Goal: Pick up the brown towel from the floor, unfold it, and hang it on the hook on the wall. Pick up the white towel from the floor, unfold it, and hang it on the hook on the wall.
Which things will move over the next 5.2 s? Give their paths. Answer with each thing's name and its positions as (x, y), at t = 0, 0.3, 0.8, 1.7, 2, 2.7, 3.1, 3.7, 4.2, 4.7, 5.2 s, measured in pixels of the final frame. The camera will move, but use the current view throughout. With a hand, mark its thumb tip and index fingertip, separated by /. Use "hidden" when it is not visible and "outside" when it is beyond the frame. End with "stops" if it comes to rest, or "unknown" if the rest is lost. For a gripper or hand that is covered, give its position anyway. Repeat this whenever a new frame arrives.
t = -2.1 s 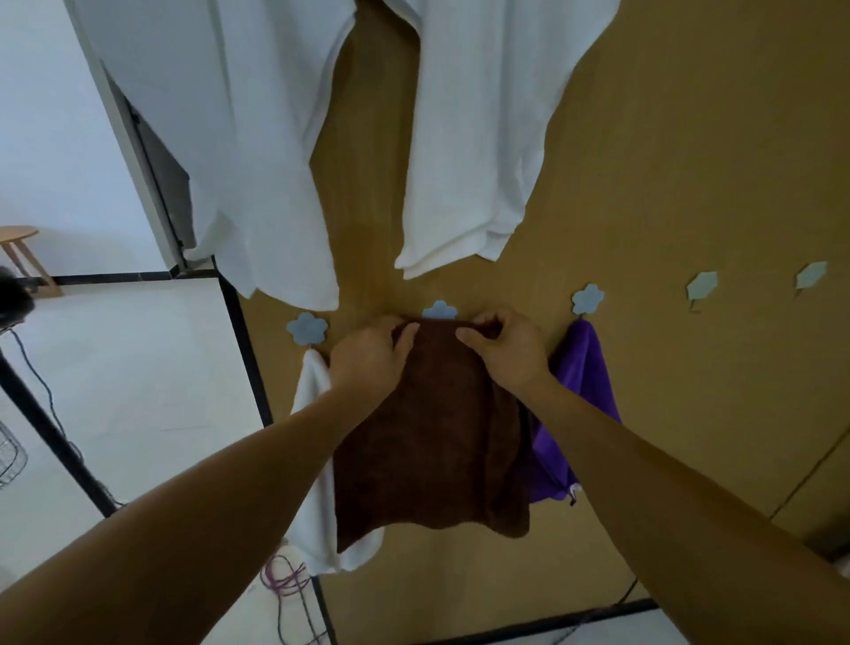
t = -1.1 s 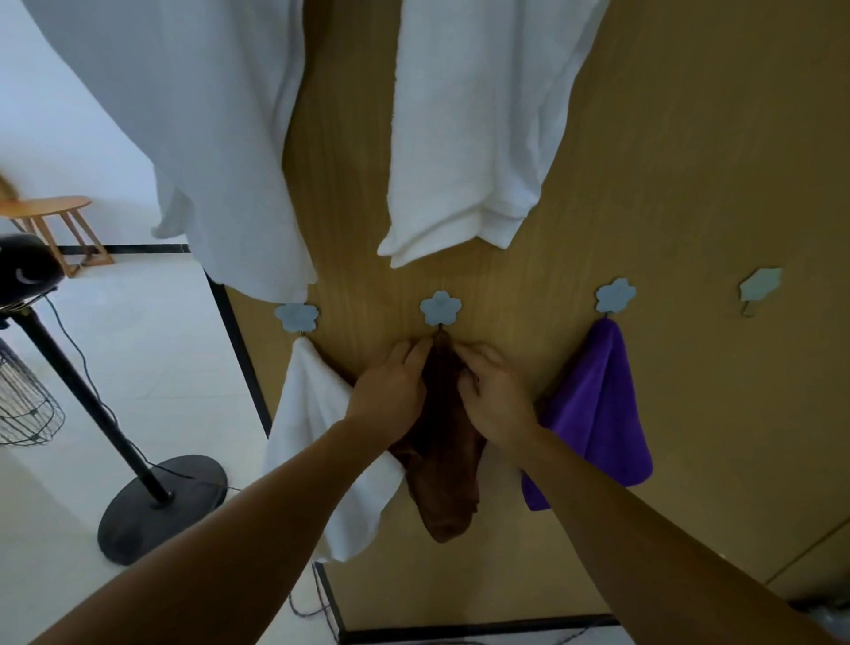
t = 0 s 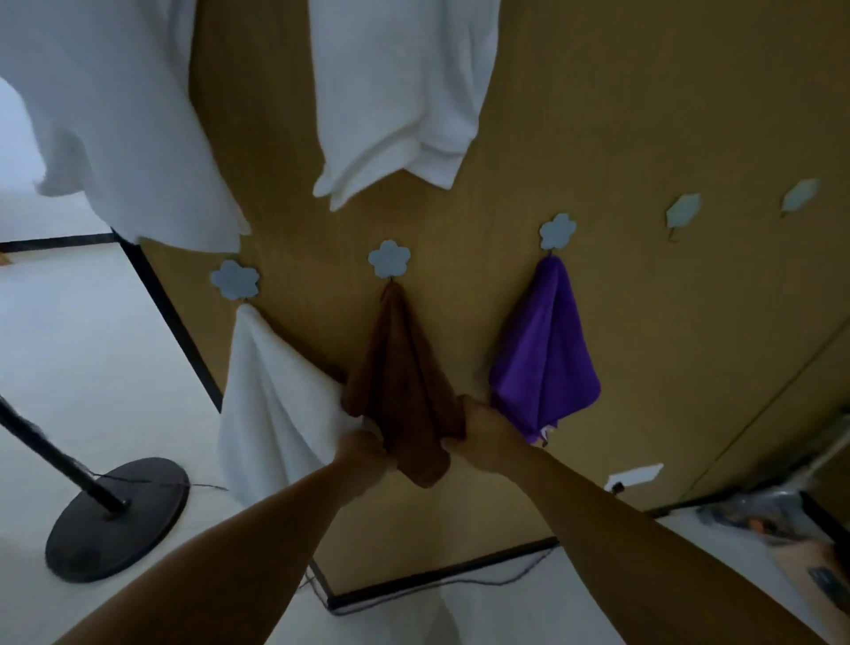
left hand: (392, 459)/(388, 455) (440, 550)/(435, 498) outside outside outside outside unknown
right hand: (443, 440)/(453, 410) (465, 534)/(502, 489) outside unknown

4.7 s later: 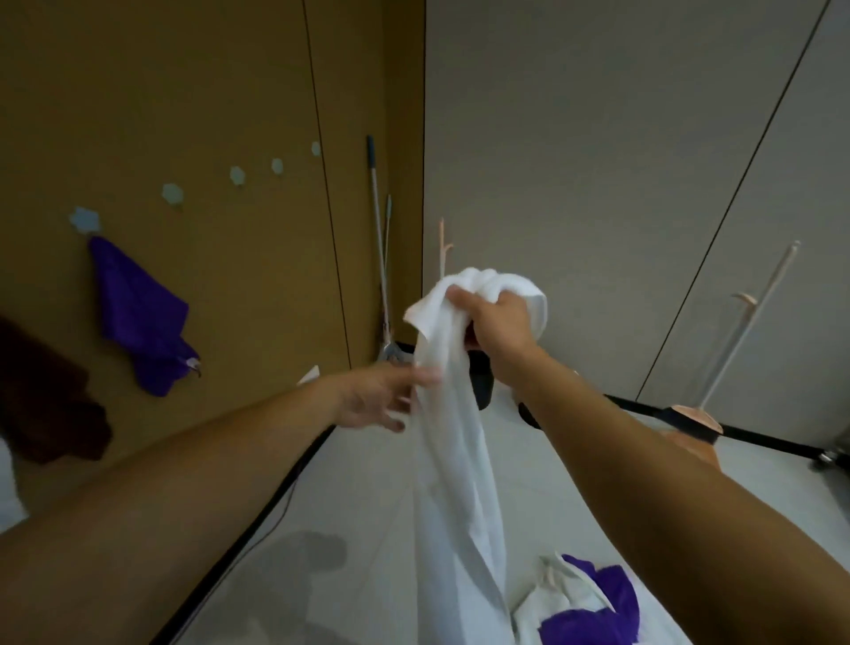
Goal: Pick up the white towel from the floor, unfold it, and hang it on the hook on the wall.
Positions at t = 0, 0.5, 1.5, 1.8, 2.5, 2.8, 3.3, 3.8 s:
white towel: (454, 446) (372, 397) (265, 428) (254, 435) (291, 407) (307, 383) (308, 375) (306, 355)
left hand: (444, 379)/(441, 381) (359, 306)/(371, 312) (254, 314)/(248, 318) (207, 332)/(207, 344) (195, 324)/(198, 331) (174, 343)/(179, 344) (163, 320)/(154, 309) (171, 313)/(177, 306)
right hand: (449, 289)/(458, 297) (400, 315)/(389, 343) (324, 413)/(319, 417) (360, 344)/(358, 341) (390, 323)/(394, 309) (394, 310)/(390, 298) (387, 294)/(390, 278) (391, 277)/(379, 277)

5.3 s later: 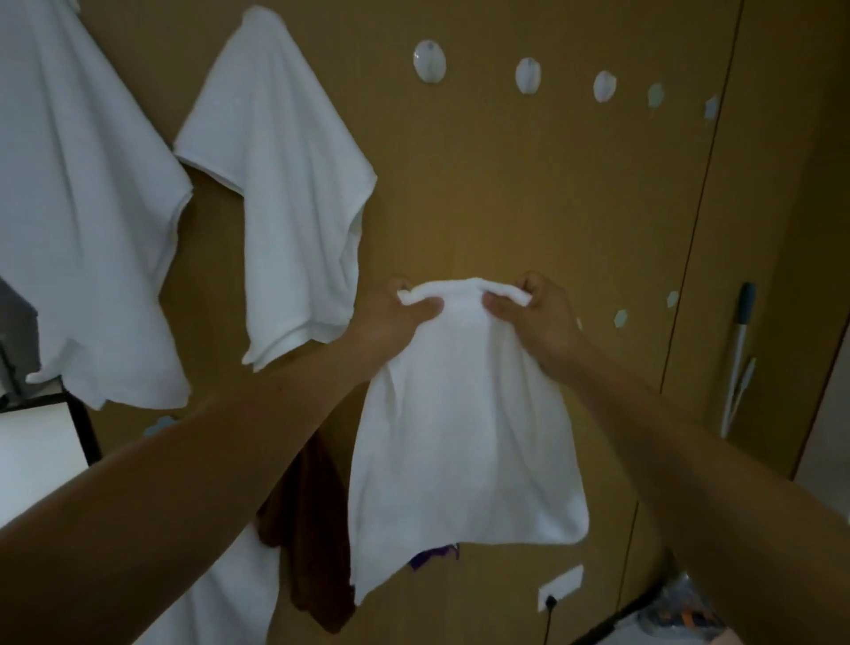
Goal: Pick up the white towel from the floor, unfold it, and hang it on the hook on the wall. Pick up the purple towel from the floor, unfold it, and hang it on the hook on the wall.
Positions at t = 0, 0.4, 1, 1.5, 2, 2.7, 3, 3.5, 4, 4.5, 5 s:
white towel: (462, 432) (464, 265) (446, 190) (450, 206) (476, 211) (453, 196) (485, 288) stops
left hand: (442, 292)/(416, 283) (427, 135)/(412, 138) (405, 27)/(385, 16) (422, 70)/(423, 22) (464, 93)/(457, 121) (431, 216)/(420, 224) (440, 365)/(439, 380) outside unknown
right hand: (485, 293)/(512, 301) (472, 151)/(480, 166) (450, 30)/(455, 31) (452, 65)/(456, 47) (445, 107)/(443, 119) (453, 237)/(456, 233) (482, 366)/(494, 373) outside unknown

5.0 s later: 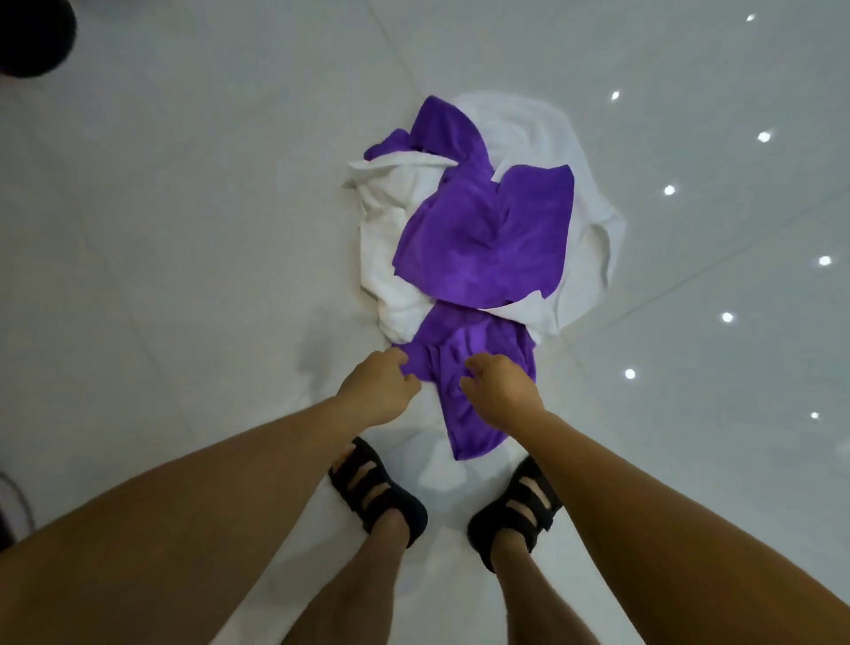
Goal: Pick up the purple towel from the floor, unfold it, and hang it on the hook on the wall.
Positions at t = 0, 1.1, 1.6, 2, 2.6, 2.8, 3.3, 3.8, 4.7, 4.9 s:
purple towel: (458, 379) (441, 319) hidden hidden hidden hidden hidden hidden hidden hidden
left hand: (413, 376)/(401, 359) (462, 359)/(443, 336) unknown
right hand: (465, 378)/(467, 366) (464, 294)/(468, 298) unknown

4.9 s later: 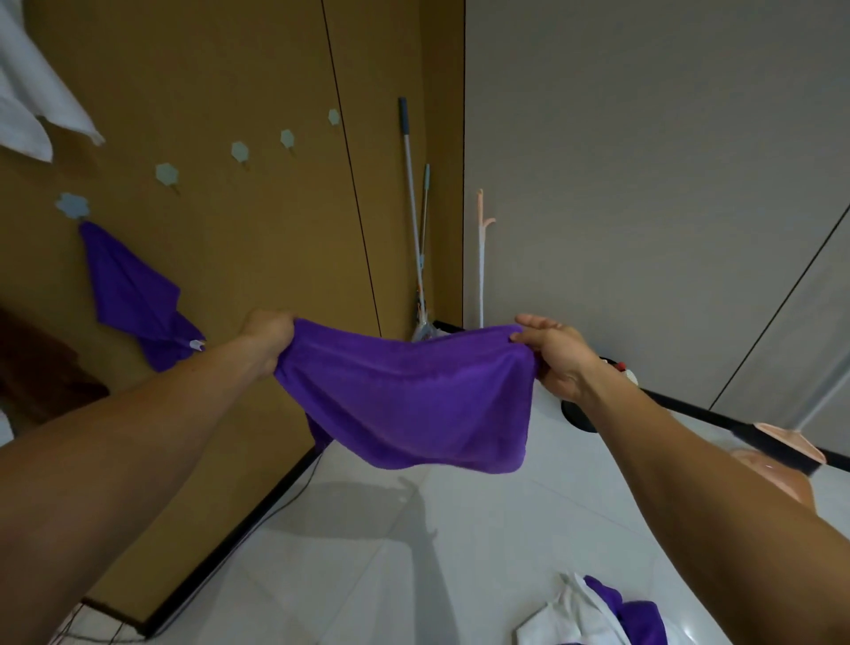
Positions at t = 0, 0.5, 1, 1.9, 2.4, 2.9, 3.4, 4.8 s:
purple towel: (418, 399) (413, 390) (416, 406) (323, 375) (250, 308) (234, 255) (242, 224) (222, 229)
left hand: (293, 322)/(300, 329) (291, 324)/(294, 329) (306, 333)/(305, 333) (260, 362)/(263, 350) (181, 280)/(182, 291) (157, 221)/(177, 221) (197, 197)/(202, 205) (180, 213)/(159, 210)
right hand: (509, 340)/(510, 320) (507, 327)/(513, 316) (524, 320)/(533, 309) (387, 312)/(401, 312) (326, 267)/(339, 261) (279, 218)/(262, 210) (230, 193)/(237, 199) (195, 202)/(194, 195)

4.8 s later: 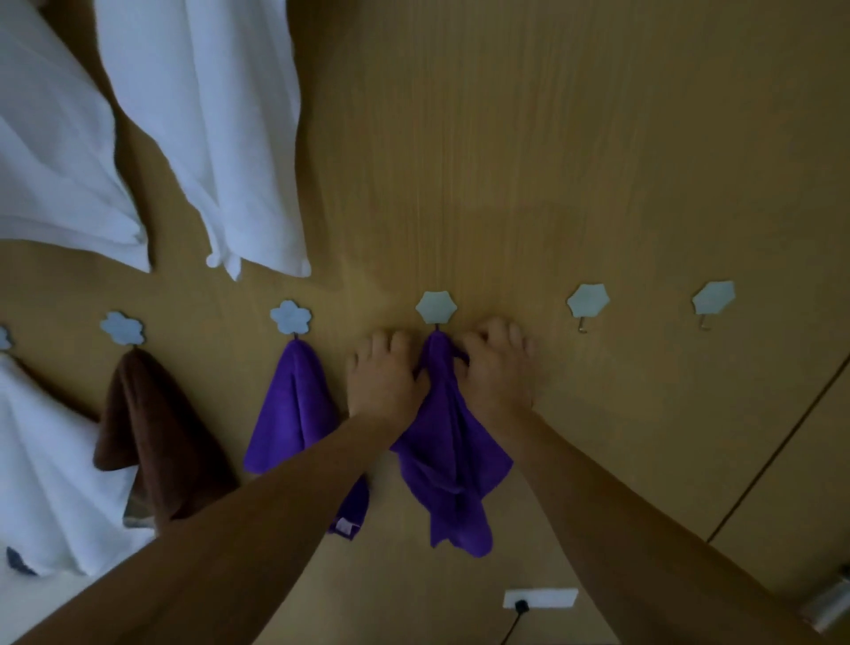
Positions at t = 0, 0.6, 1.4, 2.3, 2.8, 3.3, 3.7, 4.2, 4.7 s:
purple towel: (449, 446) (445, 441) (439, 444) (395, 626) hidden hidden hidden hidden hidden
left hand: (423, 365)/(404, 345) (412, 429)/(436, 406) (403, 531)/(403, 501) outside unknown
right hand: (457, 355)/(463, 343) (482, 401)/(467, 392) (486, 498)/(498, 471) unknown

